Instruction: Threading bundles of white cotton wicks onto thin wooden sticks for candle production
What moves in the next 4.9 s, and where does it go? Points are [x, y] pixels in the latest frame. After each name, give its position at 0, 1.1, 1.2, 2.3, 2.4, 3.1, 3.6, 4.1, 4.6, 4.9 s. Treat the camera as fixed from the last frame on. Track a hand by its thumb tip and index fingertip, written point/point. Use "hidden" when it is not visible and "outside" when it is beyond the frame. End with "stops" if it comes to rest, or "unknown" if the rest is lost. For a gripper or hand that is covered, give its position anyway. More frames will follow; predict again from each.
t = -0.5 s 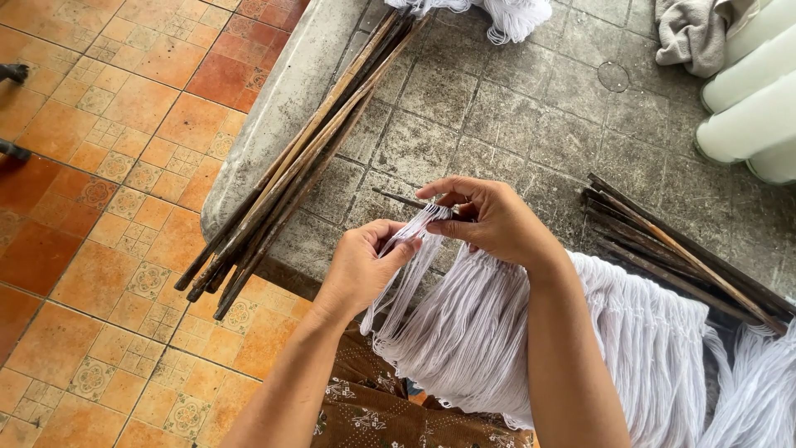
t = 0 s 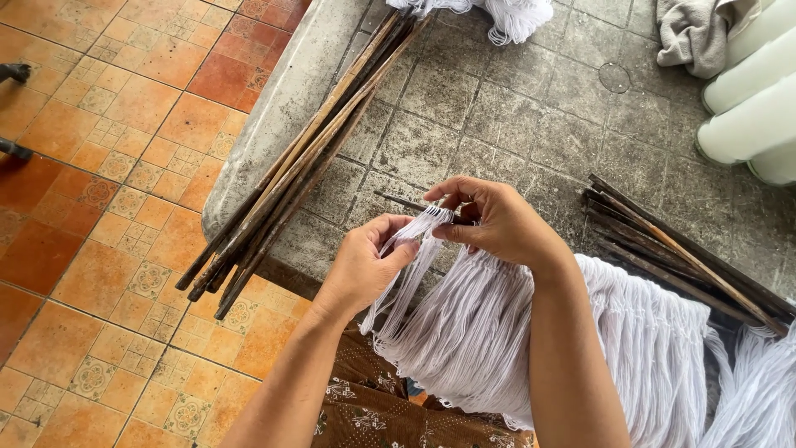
left hand: [420, 245]/[419, 227] [417, 244]/[419, 233] [418, 245]/[424, 231] [418, 246]/[411, 244] [418, 250]/[416, 242] [438, 251]/[436, 244] [421, 241]/[420, 247] [413, 243]/[419, 250] [422, 263]/[423, 257] [435, 251]/[425, 236]
right hand: [435, 234]/[432, 201] [437, 238]/[429, 199] [437, 238]/[429, 199] [440, 236]/[435, 198] [439, 236]/[433, 198] [437, 234]/[431, 196] [448, 239]/[440, 200] [471, 245]/[454, 226] [450, 243]/[438, 218] [446, 237]/[440, 216]

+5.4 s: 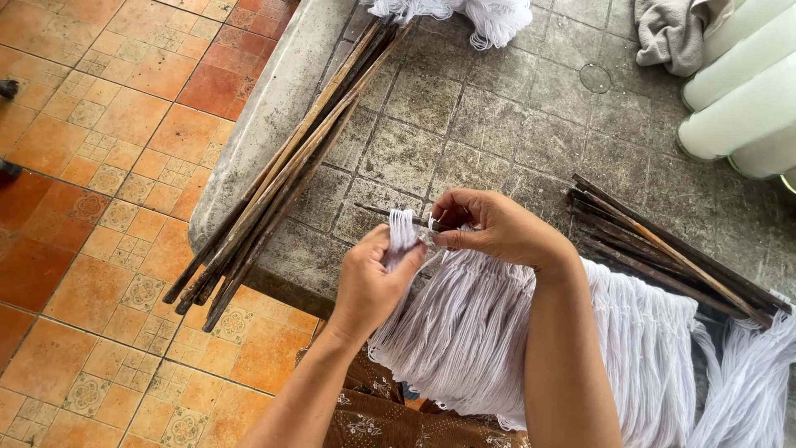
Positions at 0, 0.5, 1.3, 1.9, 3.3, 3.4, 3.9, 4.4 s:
small bundle of white cotton wicks: [398, 251] [383, 260] [377, 295] [395, 254] [380, 270] stops
left hand: [427, 253]/[418, 257] [389, 237]/[396, 241] [350, 447]/[322, 441] [425, 289]/[424, 299] [376, 254]/[381, 245] [375, 255]/[377, 243] [376, 251]/[380, 250] [386, 250]/[384, 251]
right hand: [431, 243]/[427, 223] [434, 253]/[421, 222] [433, 243]/[417, 231] [394, 231]/[395, 216] [395, 236]/[393, 209] stops

